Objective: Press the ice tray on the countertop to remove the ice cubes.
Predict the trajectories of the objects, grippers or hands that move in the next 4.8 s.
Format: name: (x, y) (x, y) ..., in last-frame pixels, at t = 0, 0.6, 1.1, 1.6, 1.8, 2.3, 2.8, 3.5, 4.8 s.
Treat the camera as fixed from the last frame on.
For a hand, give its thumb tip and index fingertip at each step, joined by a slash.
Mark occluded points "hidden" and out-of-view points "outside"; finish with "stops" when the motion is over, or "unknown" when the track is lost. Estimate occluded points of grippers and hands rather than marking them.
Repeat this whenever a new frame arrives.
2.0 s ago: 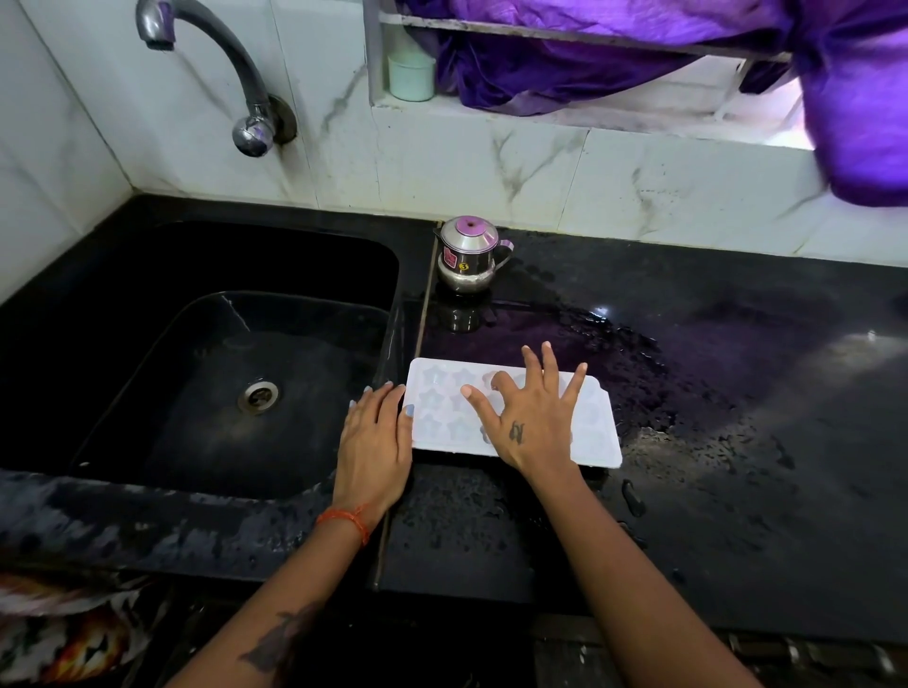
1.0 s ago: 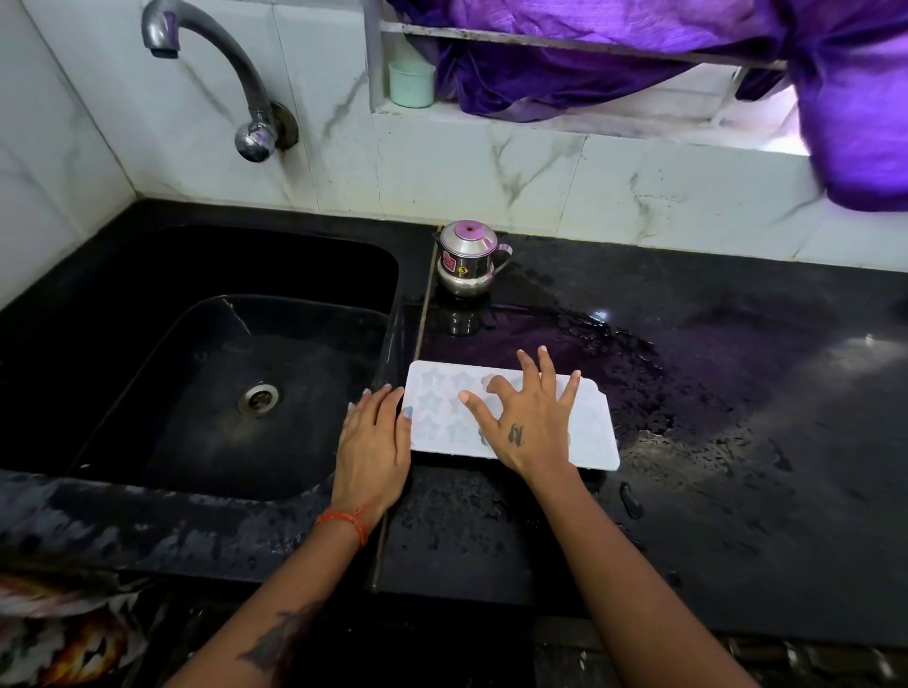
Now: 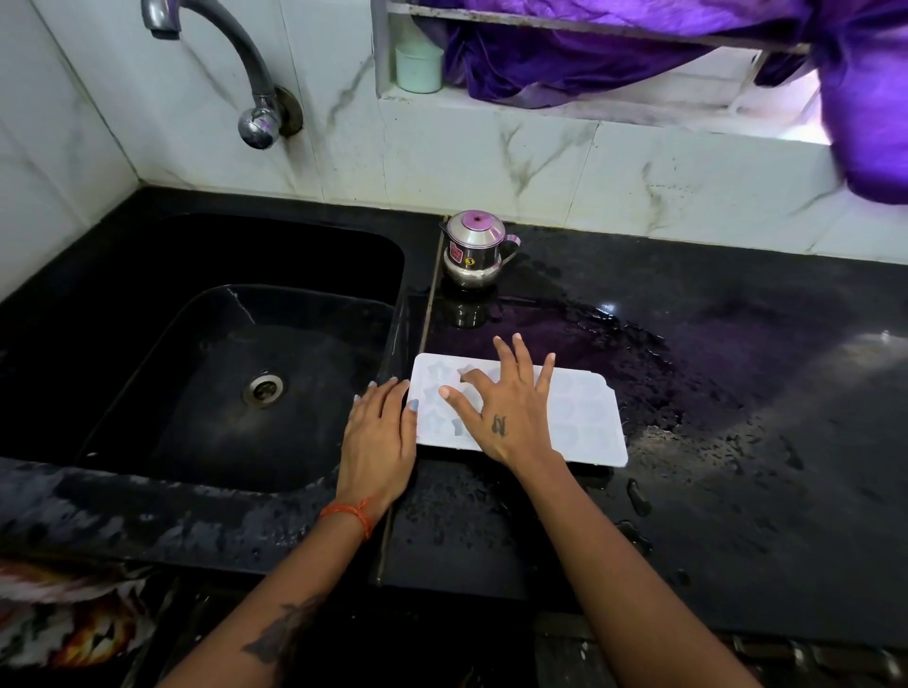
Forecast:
right hand: (450, 383)/(461, 374) (450, 381)/(464, 372) (452, 380)/(470, 373) (426, 367)/(445, 363) (423, 372)/(438, 367) (424, 372)/(441, 376) (423, 378)/(433, 369) (552, 390)/(565, 389) (584, 414)/(581, 415)

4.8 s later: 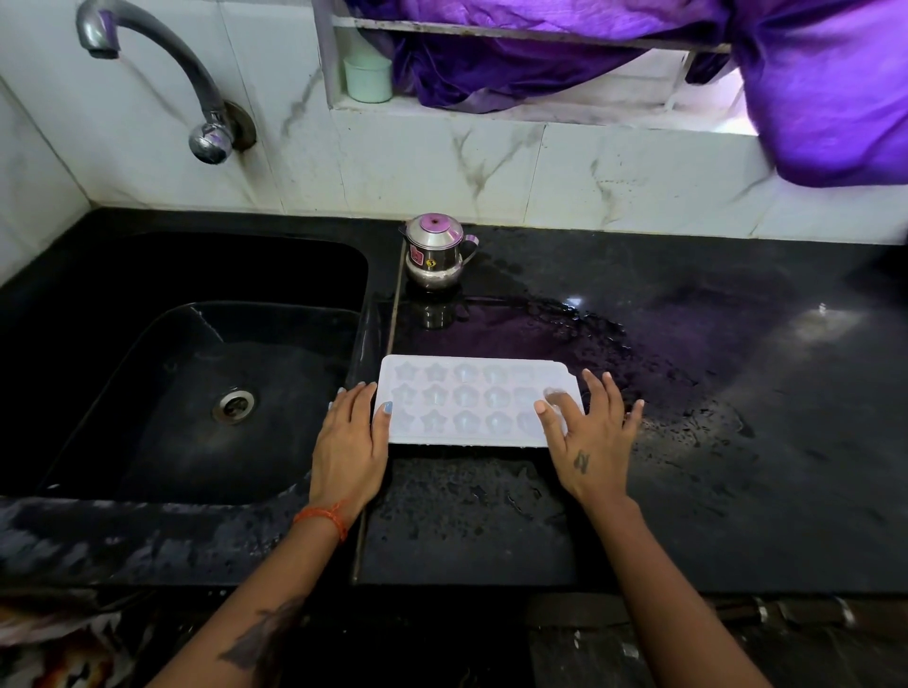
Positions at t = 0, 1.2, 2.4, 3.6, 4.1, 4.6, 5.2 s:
right hand: (546, 401)/(547, 403) (529, 389)/(542, 393) (508, 394)/(517, 402) (481, 388)/(497, 401) (474, 401)/(493, 413) (474, 404)/(489, 405) (476, 401)/(497, 411)

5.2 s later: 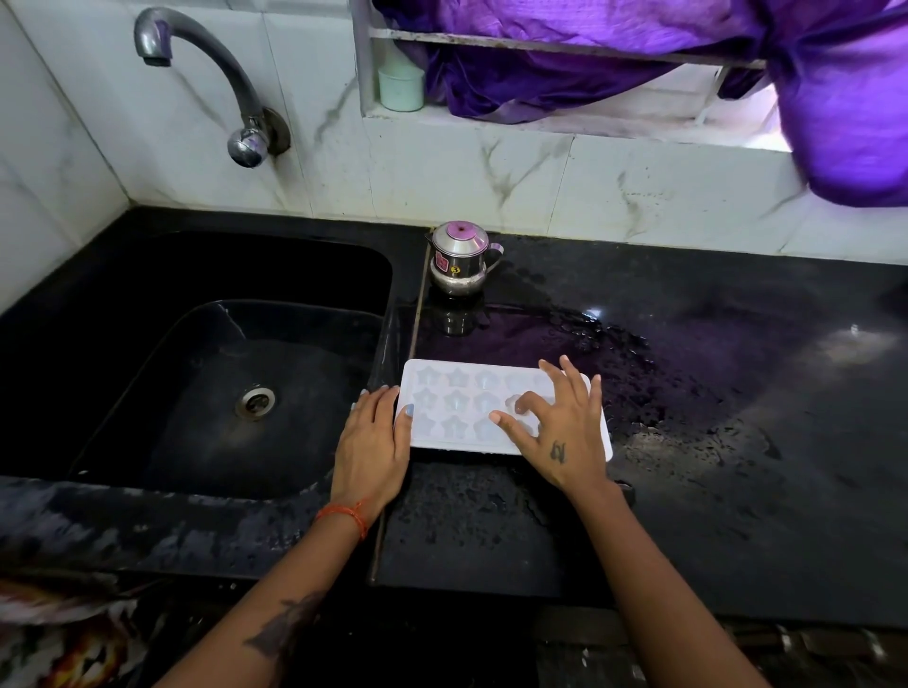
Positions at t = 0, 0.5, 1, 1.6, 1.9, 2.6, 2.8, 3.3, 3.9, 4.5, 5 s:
right hand: (498, 408)/(517, 419) (468, 402)/(489, 406) (467, 412)/(484, 420) (469, 411)/(478, 413) (469, 410)/(485, 420) (469, 413)/(483, 418) (470, 410)/(485, 414) (442, 397)/(454, 404) (440, 407)/(457, 412) (441, 405)/(455, 409) (424, 383)/(429, 394)

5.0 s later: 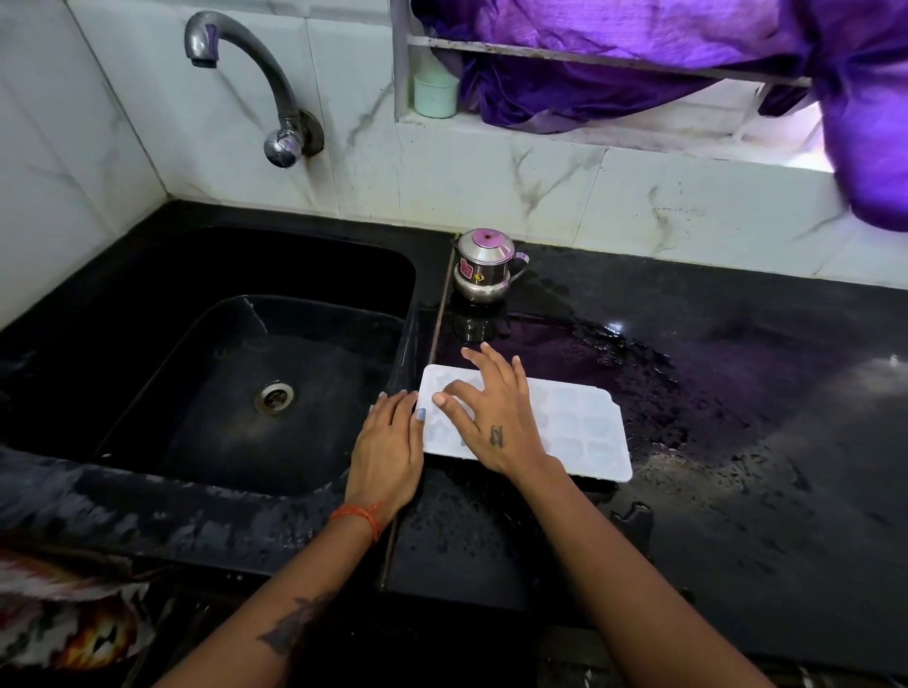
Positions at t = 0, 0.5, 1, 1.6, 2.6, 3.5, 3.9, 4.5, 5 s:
right hand: (443, 390)/(447, 401) (432, 404)/(440, 411) (431, 405)/(437, 409) (516, 410)/(522, 409) (581, 455)/(596, 464) (583, 459)/(588, 458) (590, 453)/(596, 460) (548, 452)/(563, 453) (548, 456)/(561, 460)

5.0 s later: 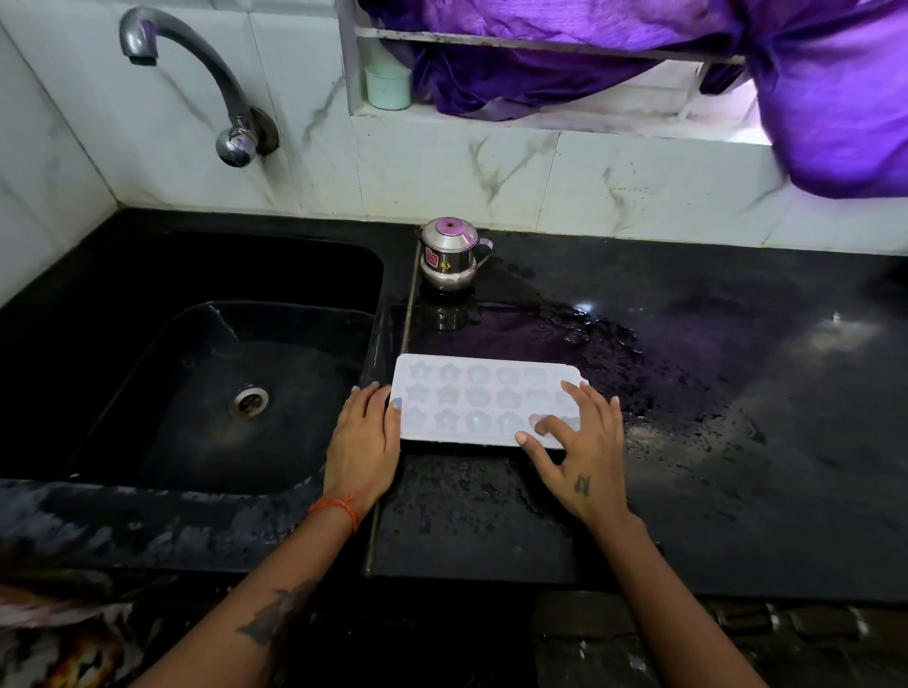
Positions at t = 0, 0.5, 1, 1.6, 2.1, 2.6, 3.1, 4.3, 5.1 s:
right hand: (523, 431)/(536, 435) (522, 432)/(531, 430) (524, 432)/(543, 439) (524, 431)/(538, 429) (490, 430)/(510, 425) (490, 433)/(507, 434) (491, 434)/(503, 429) (493, 426)/(507, 423) (466, 428)/(480, 433)

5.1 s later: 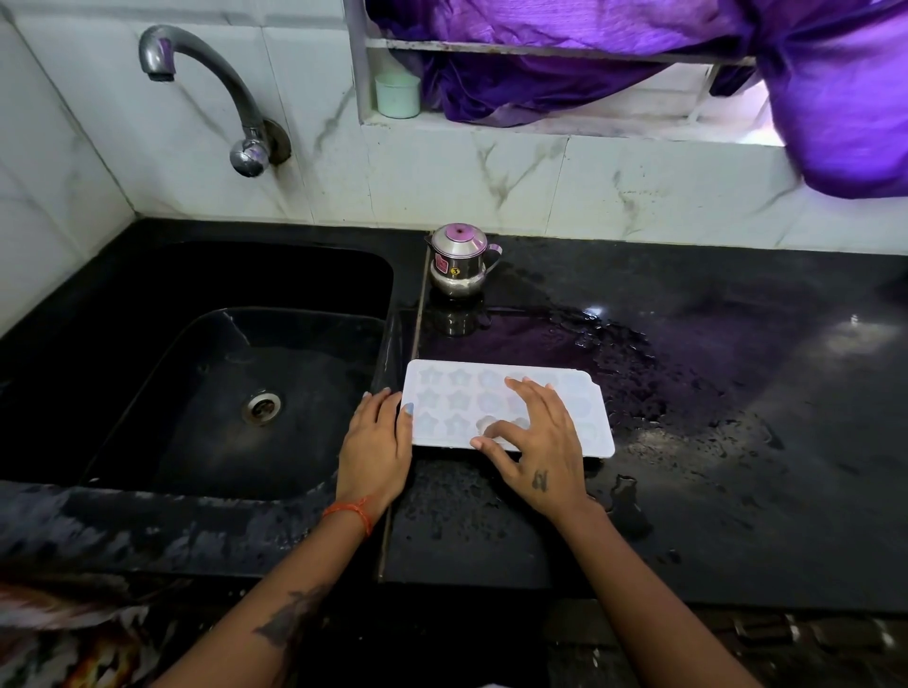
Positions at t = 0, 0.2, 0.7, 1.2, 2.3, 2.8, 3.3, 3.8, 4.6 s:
right hand: (477, 434)/(491, 439) (477, 433)/(493, 436) (478, 433)/(485, 433) (464, 423)/(479, 420) (443, 438)/(455, 427) (443, 437)/(457, 430) (421, 426)/(431, 419) (422, 429)/(420, 427) (422, 429)/(420, 430)

